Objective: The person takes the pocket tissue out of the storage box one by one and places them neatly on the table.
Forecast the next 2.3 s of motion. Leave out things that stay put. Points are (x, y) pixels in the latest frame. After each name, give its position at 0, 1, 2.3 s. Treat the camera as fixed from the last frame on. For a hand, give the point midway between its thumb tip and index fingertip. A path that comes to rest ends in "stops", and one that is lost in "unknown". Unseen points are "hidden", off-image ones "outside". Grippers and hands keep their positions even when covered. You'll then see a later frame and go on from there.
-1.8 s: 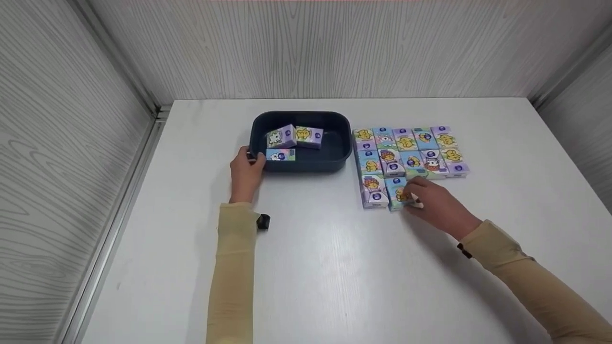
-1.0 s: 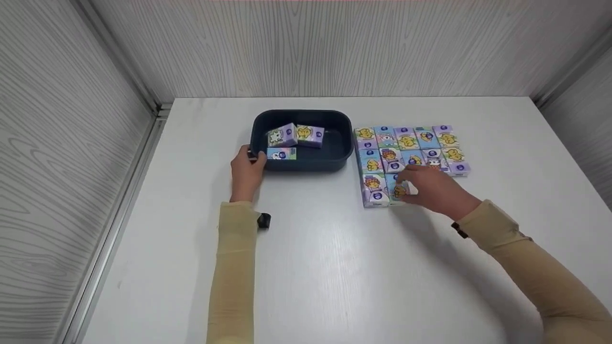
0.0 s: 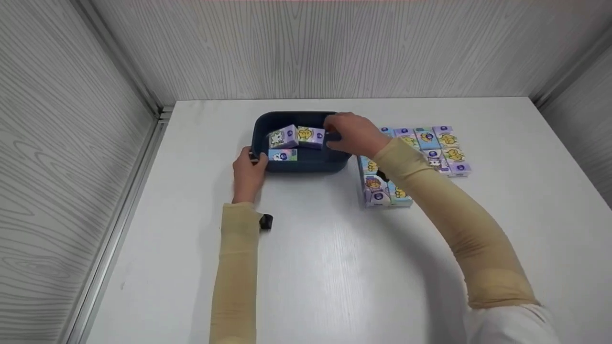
purple tissue pack with white cat: (282, 137) (282, 139) (310, 138)
right hand: (323, 134) (288, 141) (317, 137)

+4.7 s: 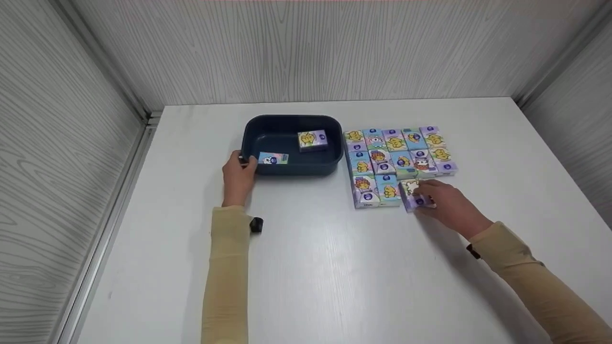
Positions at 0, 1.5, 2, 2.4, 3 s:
right hand: (412, 200) (406, 194) (390, 173) (357, 147) (313, 132)

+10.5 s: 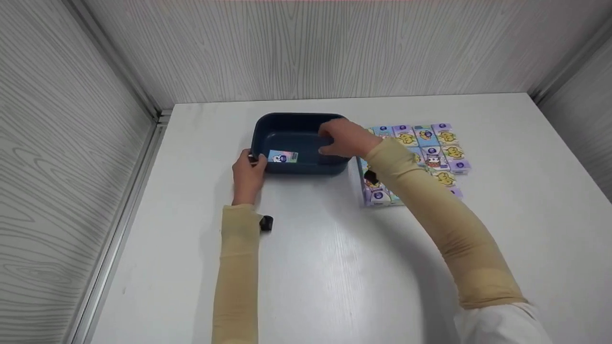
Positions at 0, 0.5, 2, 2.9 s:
right hand: (315, 141) (282, 146) (279, 148) (293, 145)

